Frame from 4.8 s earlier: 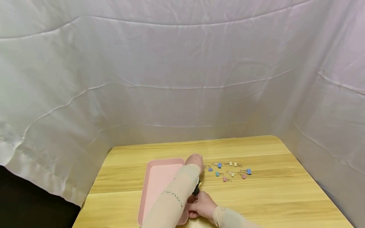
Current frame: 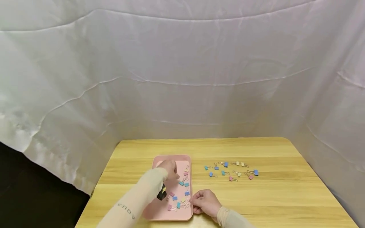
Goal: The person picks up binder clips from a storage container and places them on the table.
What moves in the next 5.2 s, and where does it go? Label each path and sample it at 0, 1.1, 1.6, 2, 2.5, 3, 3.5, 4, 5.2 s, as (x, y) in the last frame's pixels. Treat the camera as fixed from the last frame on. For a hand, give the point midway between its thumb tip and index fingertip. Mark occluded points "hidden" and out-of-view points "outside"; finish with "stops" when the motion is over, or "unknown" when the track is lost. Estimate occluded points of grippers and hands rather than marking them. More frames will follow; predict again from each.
pink plastic tray: (171, 187) (171, 187) (173, 188) (175, 190) stops
teal binder clip: (181, 184) hidden (179, 175) (157, 168) (147, 181) stops
yellow binder clip: (186, 170) (186, 170) (186, 170) (186, 170) (186, 170) (186, 170) (186, 170) hidden (148, 161)
left hand: (179, 176) (184, 183) (179, 177) (157, 171) (147, 184) (166, 169) (190, 172) (195, 170) (147, 164)
right hand: (191, 201) (193, 201) (194, 202) (198, 203) (201, 203) stops

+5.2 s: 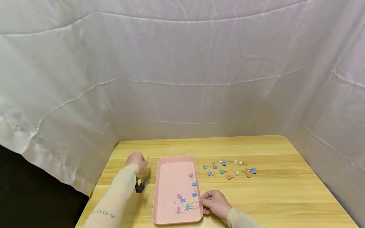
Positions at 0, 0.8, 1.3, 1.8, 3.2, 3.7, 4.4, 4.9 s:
yellow binder clip: (147, 161) (140, 169) stops
pink binder clip: (191, 175) (191, 175) (191, 175) (191, 175) (167, 164) (134, 173) (132, 185) (132, 185)
left hand: (146, 164) (143, 170) (176, 165) (191, 174) (170, 165) (137, 174) (134, 183) (168, 168)

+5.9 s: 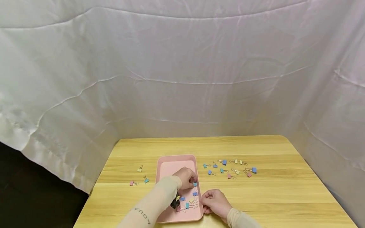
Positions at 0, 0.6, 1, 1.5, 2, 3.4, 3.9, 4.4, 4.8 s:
teal binder clip: (195, 184) (195, 184) (188, 180) (150, 166) (131, 175) stops
left hand: (195, 185) (193, 185) (185, 181) (150, 170) (129, 179) (191, 186) (196, 193) (193, 187) (195, 189)

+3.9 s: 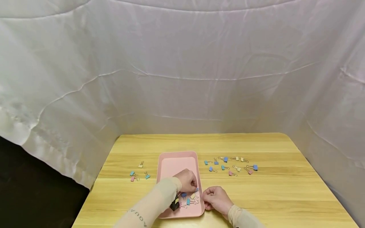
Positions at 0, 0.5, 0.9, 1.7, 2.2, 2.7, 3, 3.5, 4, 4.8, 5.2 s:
pink plastic tray: (179, 184) (179, 184) (179, 184) (179, 184) (179, 184) (179, 184) (181, 182) (185, 181) stops
blue binder clip: (197, 189) (193, 185) (194, 185) (168, 168) (128, 187) (130, 190) stops
pink binder clip: (182, 192) (182, 192) (182, 192) (182, 192) (182, 192) (182, 192) (182, 192) (182, 192) (173, 181) (161, 167) (149, 180)
left hand: (197, 190) (194, 184) (196, 186) (170, 170) (131, 188) (139, 184) (166, 177) (186, 186) (188, 189) (163, 169) (150, 182)
right hand: (203, 198) (203, 198) (203, 198) (202, 197) (202, 197) (202, 197) (204, 195) (208, 193) stops

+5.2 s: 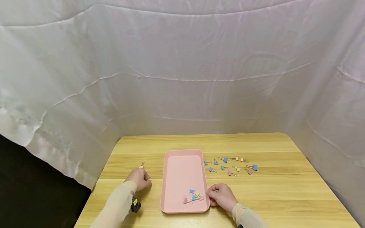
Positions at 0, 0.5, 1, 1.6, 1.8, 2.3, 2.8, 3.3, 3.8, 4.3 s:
blue binder clip: (192, 191) (192, 191) (192, 191) (193, 183) (194, 181) (195, 178) (183, 168) (155, 159) (153, 166) hidden
left hand: (150, 182) (151, 182) (180, 180) (193, 191) (193, 191) (194, 181) (184, 170) (157, 161) (155, 167) (168, 163)

